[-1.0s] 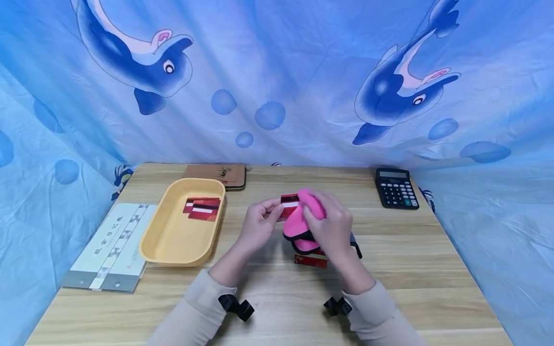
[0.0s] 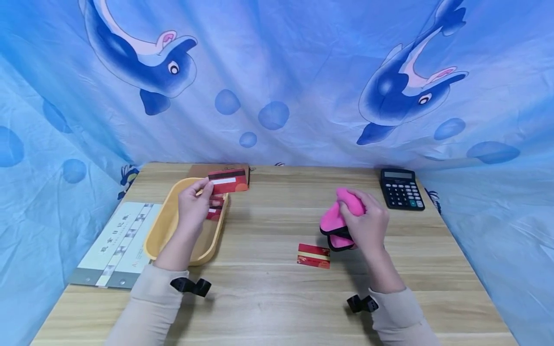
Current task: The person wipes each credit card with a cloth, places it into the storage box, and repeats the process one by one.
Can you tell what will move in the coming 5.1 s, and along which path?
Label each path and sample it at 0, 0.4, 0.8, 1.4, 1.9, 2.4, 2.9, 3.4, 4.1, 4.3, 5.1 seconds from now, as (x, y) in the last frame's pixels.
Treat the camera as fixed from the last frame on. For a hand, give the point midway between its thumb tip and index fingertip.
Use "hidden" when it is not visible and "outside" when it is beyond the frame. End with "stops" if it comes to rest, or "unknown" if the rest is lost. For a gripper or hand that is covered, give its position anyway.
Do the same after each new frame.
pink cloth with black trim: (338, 218) (341, 219) (340, 219) (341, 220) (343, 219) (345, 220) (342, 224) (344, 229) (347, 238) stops
red credit card: (228, 181) (204, 182) (204, 200) (208, 204) stops
red credit card: (313, 256) (313, 256) (313, 256) (313, 256) (313, 256) (313, 256) (313, 256) (313, 256) (313, 258) (314, 259) (285, 225)
left hand: (207, 181) (183, 182) (181, 197) (184, 200) (215, 185) (259, 208) (280, 230) (296, 244) (302, 252) (303, 255) (273, 220)
right hand: (342, 195) (345, 196) (345, 196) (345, 198) (348, 196) (350, 196) (347, 200) (349, 208) (350, 216) stops

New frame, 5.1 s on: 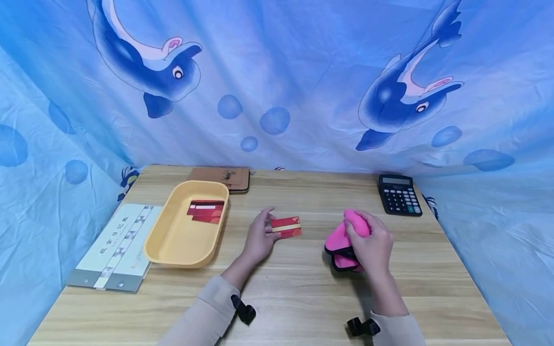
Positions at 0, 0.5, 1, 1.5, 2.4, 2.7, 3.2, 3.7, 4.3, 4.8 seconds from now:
pink cloth with black trim: (344, 239) (339, 230) (323, 221) (310, 217) (310, 219) (306, 224) (311, 219) (320, 223) (337, 222) (338, 222)
red credit card: (286, 228) (289, 204) (304, 202) (302, 206) (302, 206) (297, 205) (301, 207) (305, 208) (298, 205) (292, 200)
left hand: (273, 223) (272, 205) (286, 203) (298, 208) (298, 210) (294, 207) (296, 209) (290, 209) (279, 207) (274, 203)
right hand: (348, 216) (343, 206) (323, 198) (302, 201) (303, 201) (303, 202) (305, 201) (322, 199) (342, 200) (343, 199)

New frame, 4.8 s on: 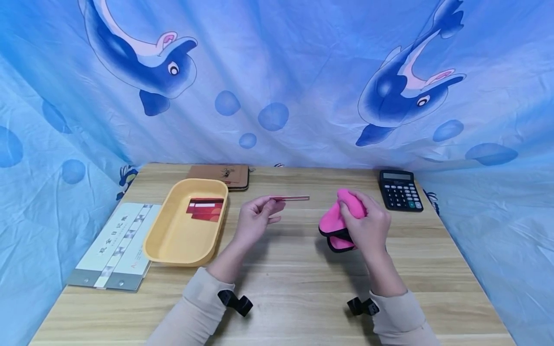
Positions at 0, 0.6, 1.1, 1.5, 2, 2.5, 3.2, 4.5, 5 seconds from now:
pink cloth with black trim: (338, 219) (318, 222) (307, 217) (308, 220) (299, 219) (305, 222) (306, 226) (345, 229) (343, 229)
red credit card: (291, 198) (299, 204) (315, 197) (297, 205) (319, 198) (296, 205) (297, 206) (209, 182) (204, 201)
left hand: (273, 201) (284, 204) (295, 206) (287, 205) (292, 205) (284, 208) (291, 210) (185, 183) (182, 202)
right hand: (343, 196) (317, 199) (299, 200) (307, 196) (293, 201) (305, 198) (305, 203) (349, 205) (347, 206)

